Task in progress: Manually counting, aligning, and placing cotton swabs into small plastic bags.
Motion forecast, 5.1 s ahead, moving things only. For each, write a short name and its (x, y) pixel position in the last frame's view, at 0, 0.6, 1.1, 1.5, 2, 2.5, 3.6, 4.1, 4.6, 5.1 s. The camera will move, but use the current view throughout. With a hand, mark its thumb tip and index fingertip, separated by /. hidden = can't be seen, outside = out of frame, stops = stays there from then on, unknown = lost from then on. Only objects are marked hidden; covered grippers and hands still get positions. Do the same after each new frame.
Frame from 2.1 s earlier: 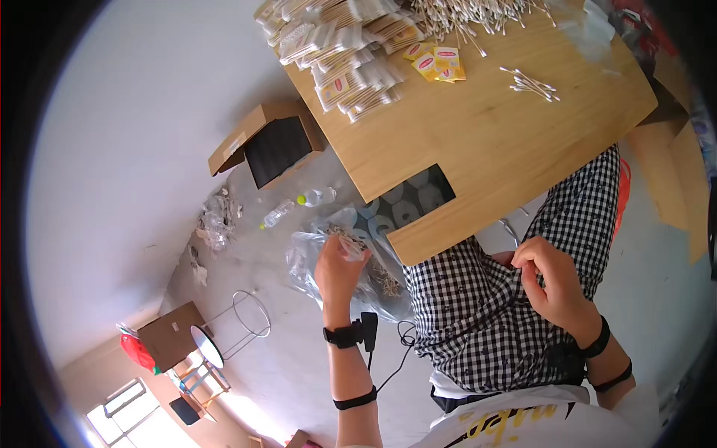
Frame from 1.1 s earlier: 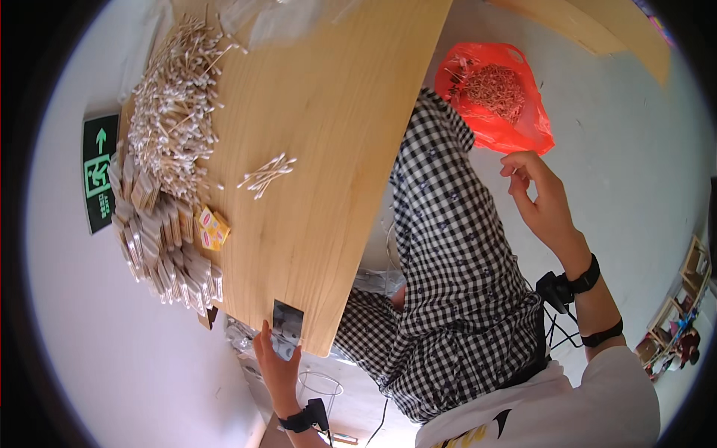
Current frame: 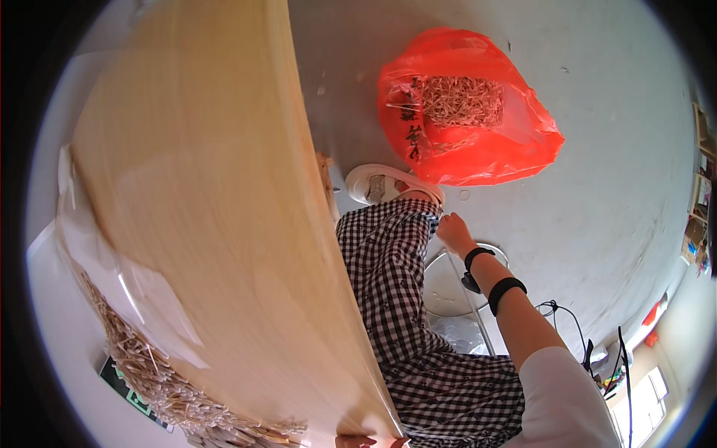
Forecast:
single cotton swab: hidden hidden hidden hidden (483, 422) outside outside outside outside (503, 361)
single cotton swab: hidden hidden hidden hidden (444, 432) outside outside outside outside hidden
left hand: (405, 438)/(373, 440) (406, 442)/(373, 446) (408, 441)/(375, 446) (400, 435)/(370, 444) (436, 446)/(417, 436) outside outside outside outside outside
right hand: (443, 234)/(441, 233) (437, 234)/(439, 234) (430, 238)/(429, 239) (424, 242)/(426, 242) (440, 435)/(442, 425) outside outside outside outside (532, 370)/(519, 353)

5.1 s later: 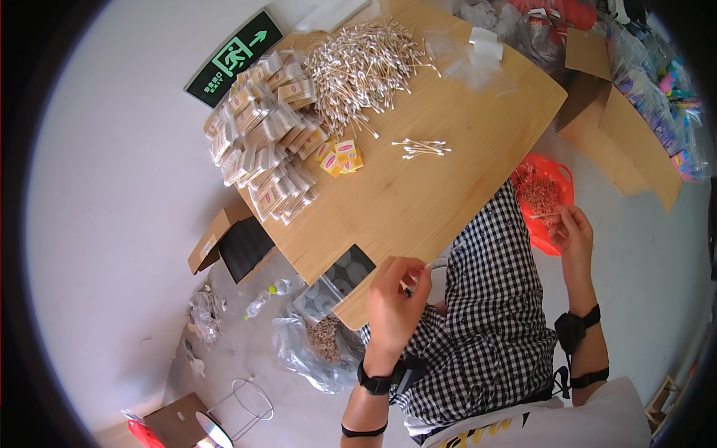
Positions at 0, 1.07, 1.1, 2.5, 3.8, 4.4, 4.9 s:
small bunch of cotton swabs: (422, 148) (401, 219) (403, 218) (401, 217) (386, 206) (396, 190) (395, 179)
yellow label cards: (339, 158) (339, 158) (339, 158) (357, 154) (463, 96) stops
left hand: (424, 269)/(421, 270) (394, 243)/(393, 222) (399, 243)/(396, 223) (411, 239)/(399, 214) (409, 239)/(364, 214) (386, 220)/(358, 180) (412, 208)/(367, 181)
right hand: (562, 212)/(557, 207) (376, 136)/(380, 124) (366, 128)/(372, 118) (370, 178)/(364, 171) (406, 209)/(398, 201) (424, 189)/(421, 186) (407, 186)/(395, 167)

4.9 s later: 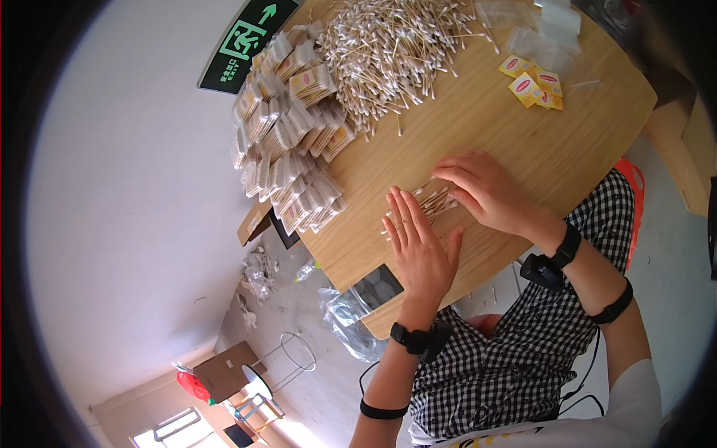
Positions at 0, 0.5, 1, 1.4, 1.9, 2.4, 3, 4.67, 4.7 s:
single cotton swab: hidden hidden hidden hidden (397, 226) (442, 218) (651, 217) hidden hidden
left hand: (456, 226)/(402, 193) (477, 232)/(416, 197) (465, 243)/(396, 211) (482, 224)/(428, 190) (397, 224)/(391, 223) (427, 237)/(418, 233) (416, 200)/(411, 196) (465, 268)/(384, 219) (457, 269)/(375, 225)
right hand: (451, 199)/(438, 177) (461, 192)/(455, 187) (463, 193)/(461, 191) (467, 187)/(462, 185) (470, 177)/(463, 175) (458, 198)/(445, 182) (662, 219)/(662, 208) (490, 232)/(489, 230) (485, 235)/(483, 233)

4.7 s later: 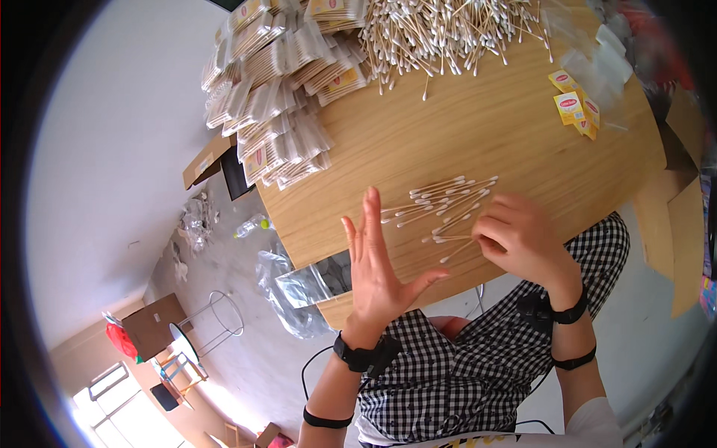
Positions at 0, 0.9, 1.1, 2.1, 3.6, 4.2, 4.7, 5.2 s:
small bunch of cotton swabs: (445, 206) (445, 202) (447, 203) (456, 207) (447, 224) (447, 225) (438, 229) (429, 234)
left hand: (445, 268)/(368, 198) (392, 222)/(357, 189) unknown
right hand: (484, 238)/(487, 237) (482, 195)/(489, 166) (497, 175)/(500, 143) (591, 226)/(589, 220) (490, 224)/(485, 218) (489, 219)/(492, 218) (537, 211)/(542, 209) (455, 217)/(453, 203)

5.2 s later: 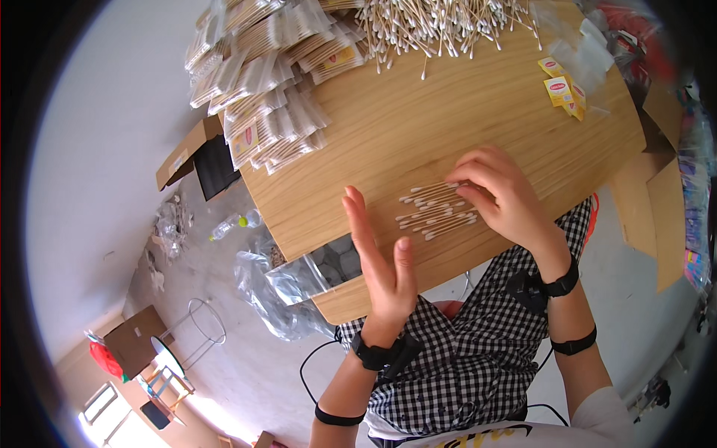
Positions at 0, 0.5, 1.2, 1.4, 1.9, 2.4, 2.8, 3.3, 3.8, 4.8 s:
small bunch of cotton swabs: (438, 209) (440, 195) (440, 195) (440, 194) (444, 199) (446, 195) (443, 197) stops
left hand: (406, 238)/(347, 197) (399, 237)/(364, 184) (376, 212)/(349, 159) (395, 206)/(374, 146) (393, 218)/(370, 156) (500, 247)/(444, 187) (497, 247)/(444, 190) (433, 303)/(438, 277) (461, 284)/(445, 239) (454, 286)/(445, 242)
right hand: (459, 194)/(458, 179) (454, 219)/(468, 152) (518, 161)/(490, 121) (507, 155)/(469, 120) (529, 168)/(480, 128) (505, 171)/(507, 144) (497, 187)/(498, 162) (473, 235)/(474, 233) (463, 237)/(465, 234) (465, 234)/(468, 232)

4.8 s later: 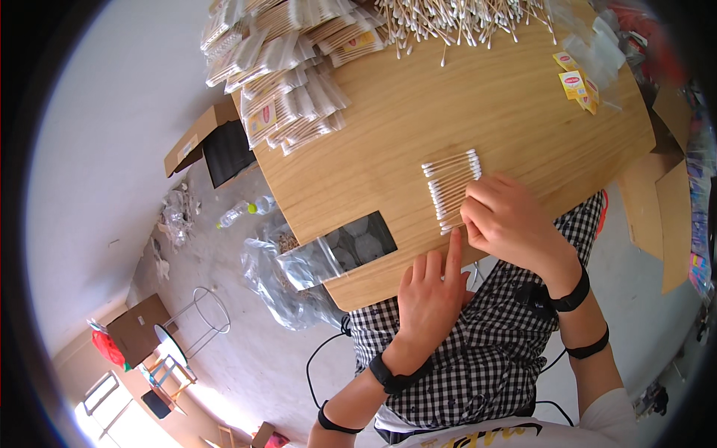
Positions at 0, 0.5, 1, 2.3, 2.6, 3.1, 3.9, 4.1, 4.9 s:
left hand: (462, 276)/(454, 230) (454, 274)/(447, 225) (453, 273)/(446, 223) (420, 219)/(378, 178) (426, 186)/(396, 141) (492, 228)/(438, 166) (489, 221)/(439, 162) (489, 221)/(439, 160) unknown
right hand: (475, 222)/(478, 220) (507, 275)/(497, 238) (620, 253)/(628, 229) (531, 170)/(512, 135) (521, 161)/(482, 124) (513, 176)/(501, 174) (505, 189)/(497, 201) (505, 185)/(496, 195) (501, 183)/(492, 186)

